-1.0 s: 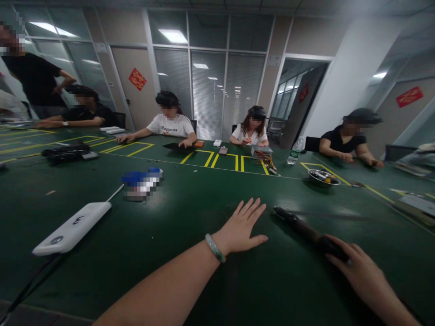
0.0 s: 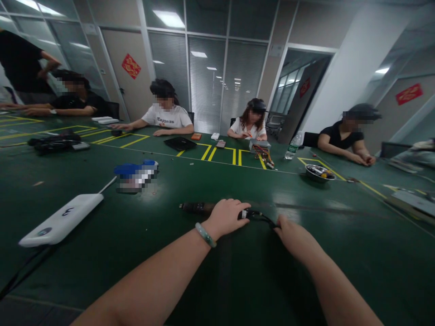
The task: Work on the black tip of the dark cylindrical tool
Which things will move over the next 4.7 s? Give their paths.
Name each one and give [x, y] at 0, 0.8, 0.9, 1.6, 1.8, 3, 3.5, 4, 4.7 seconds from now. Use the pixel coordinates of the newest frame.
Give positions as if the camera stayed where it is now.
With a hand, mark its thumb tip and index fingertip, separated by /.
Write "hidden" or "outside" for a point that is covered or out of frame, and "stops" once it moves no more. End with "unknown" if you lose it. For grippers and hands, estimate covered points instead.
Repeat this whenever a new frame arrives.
dark cylindrical corded tool: [216, 210] [222, 212] stops
left hand: [251, 221]/[251, 206] [250, 223]/[256, 217] stops
right hand: [277, 229]/[279, 229] [278, 220]/[279, 220] [281, 220]/[280, 222] [264, 224]/[265, 224] [264, 223]/[265, 225] [263, 224]/[262, 223] stops

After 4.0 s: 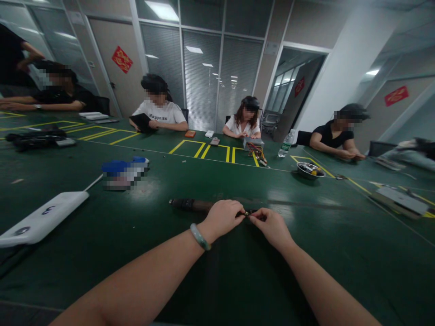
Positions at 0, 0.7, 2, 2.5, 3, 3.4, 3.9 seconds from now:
dark cylindrical corded tool: [207, 208] [207, 208] [267, 210] [377, 240] stops
left hand: [244, 217]/[244, 213] [243, 217]/[245, 213] [243, 220]/[249, 205] [244, 224]/[240, 203] [243, 225]/[242, 205] [252, 218]/[252, 198] [247, 235]/[253, 213]
right hand: [252, 217]/[252, 219] [251, 217]/[251, 218] [313, 222]/[313, 225] unknown

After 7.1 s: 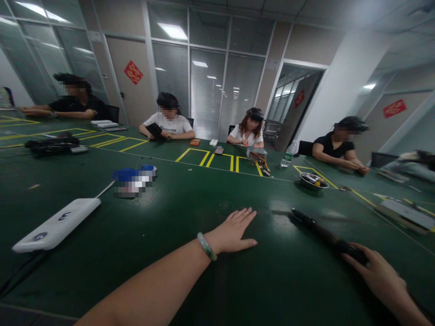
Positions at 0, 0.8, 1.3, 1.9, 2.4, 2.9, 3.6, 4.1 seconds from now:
dark cylindrical corded tool: [329, 238] [223, 215] [224, 216] [222, 217] [225, 215] [223, 214] stops
left hand: [257, 245]/[257, 213] [249, 223]/[252, 204] [249, 229]/[252, 218] [249, 231]/[253, 225] stops
right hand: [342, 252]/[339, 242] [258, 236]/[261, 220] [271, 237]/[273, 240] [267, 227]/[264, 227] [262, 229]/[262, 230] [258, 230]/[260, 232] [258, 227]/[255, 225] [256, 227]/[254, 226]

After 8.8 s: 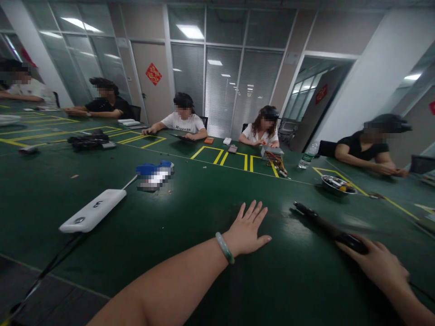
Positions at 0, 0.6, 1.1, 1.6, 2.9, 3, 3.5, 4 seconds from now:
dark cylindrical corded tool: [330, 229] [227, 217] [231, 219] [234, 220] [234, 219] [234, 219] [233, 219] [229, 218]
left hand: [273, 239]/[269, 209] [258, 222]/[272, 203] [264, 227]/[266, 217] [263, 228]/[267, 224] stops
right hand: [335, 239]/[341, 231] [252, 226]/[249, 208] [287, 253]/[284, 246] [285, 222]/[284, 222] [273, 228]/[270, 227] [273, 228]/[270, 228] [273, 226]/[270, 226] [271, 225]/[265, 220]

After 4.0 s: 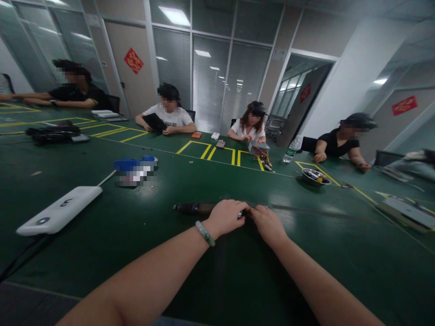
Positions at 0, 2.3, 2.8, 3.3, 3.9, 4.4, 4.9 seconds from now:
dark cylindrical corded tool: [211, 209] [367, 240] [367, 240] [367, 240] [367, 240] [336, 230] [322, 226]
right hand: [254, 215]/[249, 211] [217, 220]/[211, 203] [214, 223]/[208, 214] [218, 225]/[212, 213] unknown

